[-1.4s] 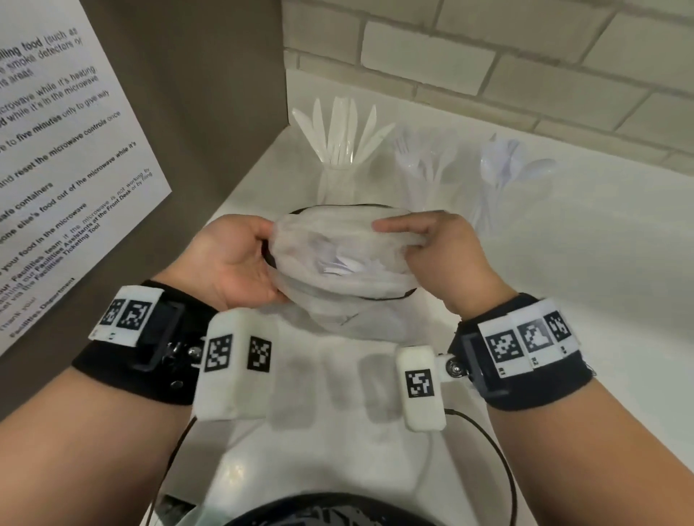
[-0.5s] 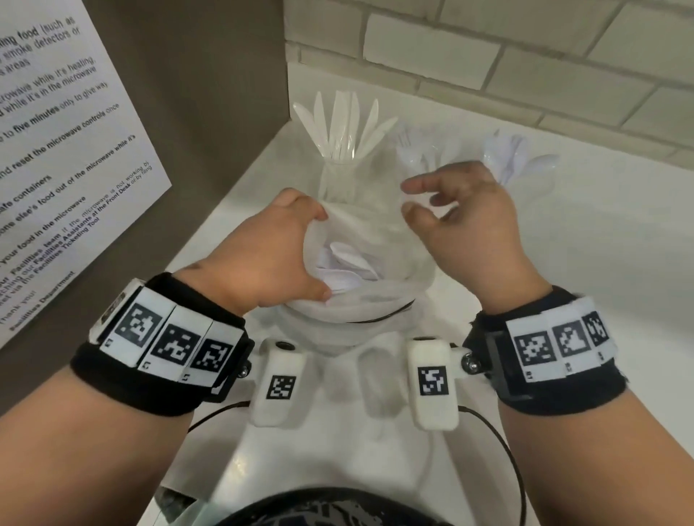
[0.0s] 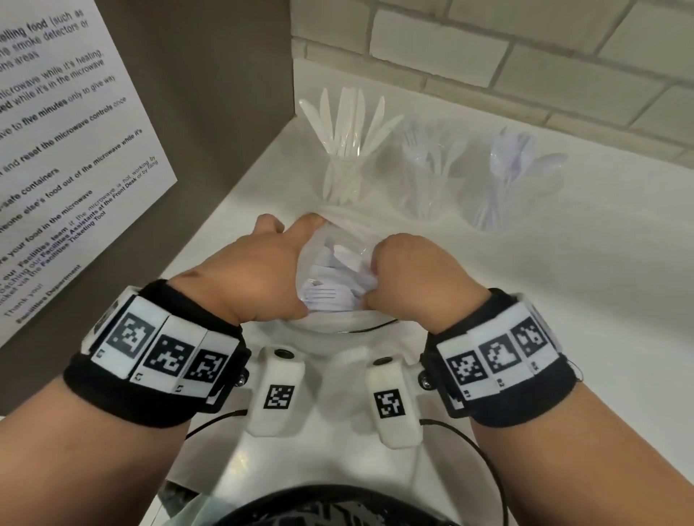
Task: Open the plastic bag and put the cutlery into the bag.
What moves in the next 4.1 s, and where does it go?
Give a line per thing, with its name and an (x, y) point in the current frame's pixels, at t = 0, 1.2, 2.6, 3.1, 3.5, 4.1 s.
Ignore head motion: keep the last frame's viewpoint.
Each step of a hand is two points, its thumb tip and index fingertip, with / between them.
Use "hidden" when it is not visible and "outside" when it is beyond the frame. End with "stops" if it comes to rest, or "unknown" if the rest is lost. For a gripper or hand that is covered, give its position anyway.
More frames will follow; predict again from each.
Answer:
translucent plastic bag with black rim: (345, 291) (330, 295) (324, 301) (324, 301) (328, 301) (332, 297)
bunch of white plastic cutlery: (338, 277) (334, 264) (327, 257) (337, 246) (331, 251) (349, 246)
left hand: (301, 314)/(324, 221) (279, 301)/(303, 217) (290, 285)/(298, 201) (295, 289)/(301, 199) (295, 282)/(303, 198) (282, 276)/(300, 213)
right hand: (358, 291)/(382, 276) (346, 282)/(350, 259) (335, 289)/(344, 268) (343, 279)/(348, 265) (336, 287)/(349, 271) (345, 287)/(346, 265)

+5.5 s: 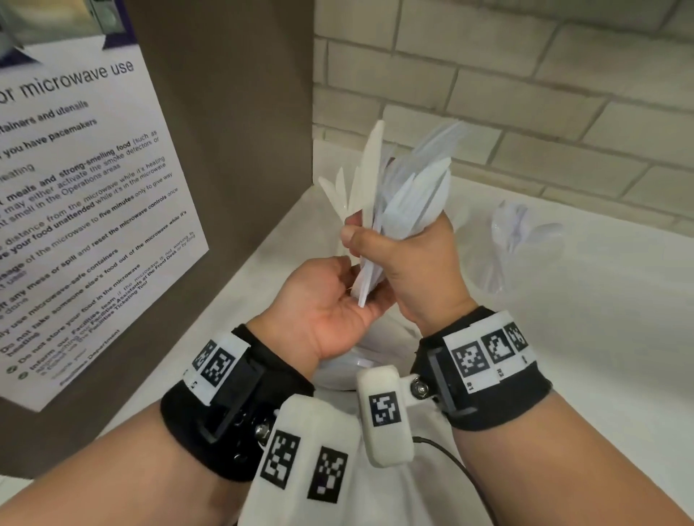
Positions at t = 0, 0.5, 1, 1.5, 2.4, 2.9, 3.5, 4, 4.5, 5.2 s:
bunch of white plastic cutlery: (396, 206) (398, 214) (354, 246) (361, 235) (317, 252) (342, 255) (337, 247) stops
white plastic knives: hidden hidden hidden hidden hidden (374, 203) (388, 194) (387, 204) (394, 174) (409, 169)
left hand: (357, 256)/(388, 246) (333, 175)/(356, 200) (378, 233)/(377, 197) (364, 213)/(310, 161) (341, 273)/(359, 266) (361, 291)/(378, 290) (345, 268)/(330, 244) (375, 273)/(354, 244) (371, 281)/(338, 227) (375, 281)/(342, 229)
right hand: (347, 236)/(360, 211) (356, 260)/(359, 239) (337, 302)/(343, 283) (336, 285)/(362, 292) (393, 192)/(376, 196) (385, 194)/(374, 206) (327, 212)/(372, 199) (370, 227)/(362, 188) (352, 176)/(359, 194) (387, 163)/(381, 177)

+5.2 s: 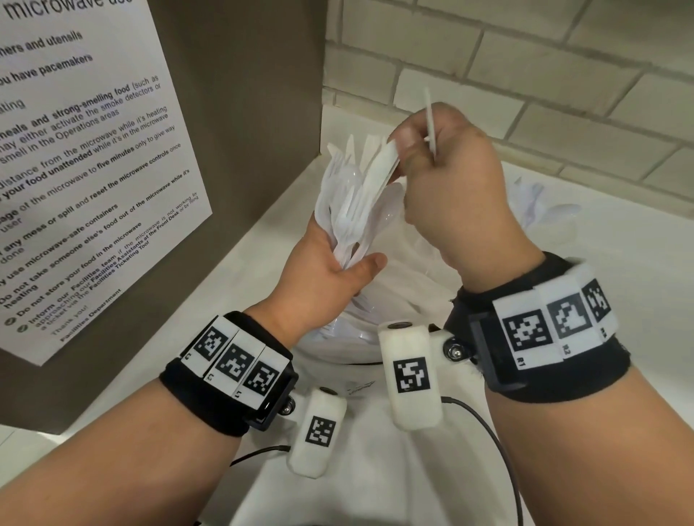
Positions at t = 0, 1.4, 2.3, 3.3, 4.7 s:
bunch of white plastic cutlery: (347, 217) (300, 180) (322, 185) (328, 186) (332, 211)
white plastic knives: (429, 132) (397, 107) hidden hidden (374, 160)
white plastic forks: hidden (284, 163) (308, 169) (419, 115) (493, 105)
left hand: (384, 253)/(352, 197) (319, 191)/(321, 188) (346, 206)/(353, 202) (356, 210)/(341, 178) (352, 236)/(365, 236)
right hand: (406, 124)/(398, 140) (396, 89)/(384, 84) (359, 109)/(354, 107) (365, 112)/(386, 122) (470, 73)/(500, 49)

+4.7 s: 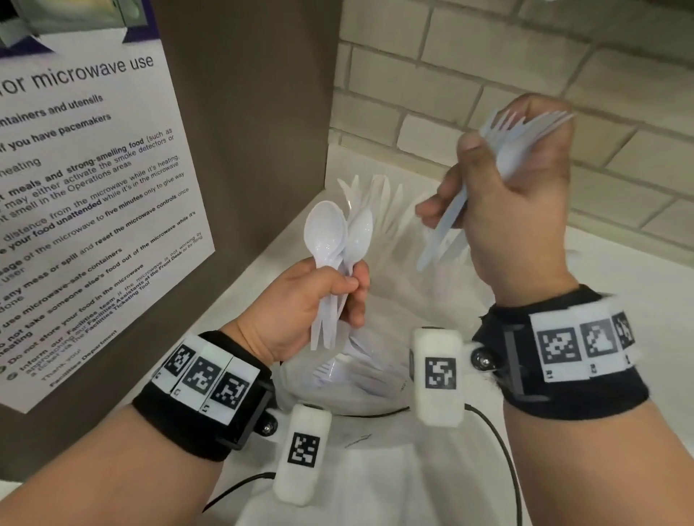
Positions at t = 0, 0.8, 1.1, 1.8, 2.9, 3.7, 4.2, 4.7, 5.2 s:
bunch of white plastic cutlery: (334, 260) (343, 257) (357, 259) (358, 265) (383, 249) (392, 232) (396, 233) (425, 250) (522, 232)
white plastic forks: (493, 168) (483, 154) (424, 195) (410, 213) (529, 166) (500, 193) (449, 249) stops
left hand: (353, 286)/(366, 286) (360, 282)/(359, 268) (370, 277)/(355, 253) (380, 289)/(363, 239) (403, 271)/(388, 272) (411, 216)/(414, 246) (418, 223)/(421, 252) (411, 210)/(443, 287) (450, 238)/(443, 267)
right hand: (471, 138)/(500, 120) (439, 138)/(451, 142) (375, 200)/(382, 195) (374, 220)/(394, 231) (516, 130)/(516, 129) (478, 185)/(496, 174) (453, 197)/(484, 188) (456, 185)/(451, 187) (534, 204)/(540, 185)

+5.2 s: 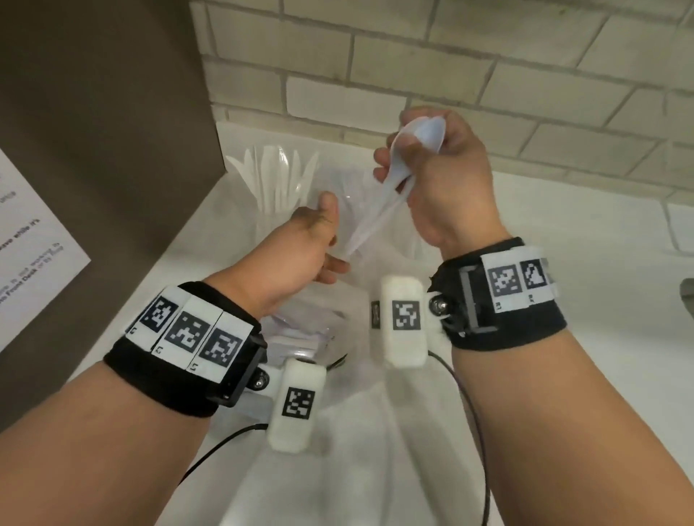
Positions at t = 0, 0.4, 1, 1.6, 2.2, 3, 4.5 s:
translucent plastic bag with black rim: (314, 342) (314, 342) (314, 342) (285, 336) (285, 333) (285, 342) (276, 347)
bunch of white plastic cutlery: (399, 174) (453, 169) (437, 190) (419, 213) stops
bunch of white plastic spoons and forks: hidden hidden (295, 339) (274, 321) (275, 322) (271, 326) (273, 315)
left hand: (335, 193)/(343, 225) (336, 314)/(336, 306) (296, 296)/(310, 313) (229, 336)/(257, 287) (241, 347)/(259, 298) (256, 354)/(256, 288) (250, 372)/(253, 306)
right hand: (406, 145)/(404, 124) (451, 175)/(444, 147) (372, 192)/(361, 180) (295, 344)/(296, 305) (283, 345)/(297, 332) (283, 366)/(284, 343) (283, 347)/(281, 329)

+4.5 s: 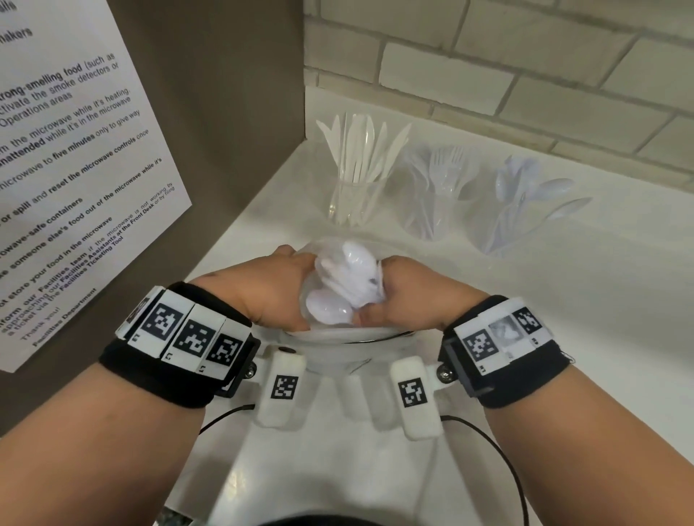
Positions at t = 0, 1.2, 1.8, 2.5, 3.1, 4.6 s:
bunch of white plastic spoons and forks: (347, 282) (409, 166) (401, 151) (362, 169) (339, 168) (346, 161)
left hand: (316, 332)/(324, 271) (383, 246)/(389, 263) (327, 198)/(381, 210) (382, 148)/(324, 78) (383, 165)/(349, 120) (387, 198)/(398, 188)
right hand: (351, 315)/(351, 298) (360, 180)/(366, 178) (341, 187)/(355, 163) (331, 235)/(343, 191) (319, 247)/(331, 211) (313, 271)/(318, 264)

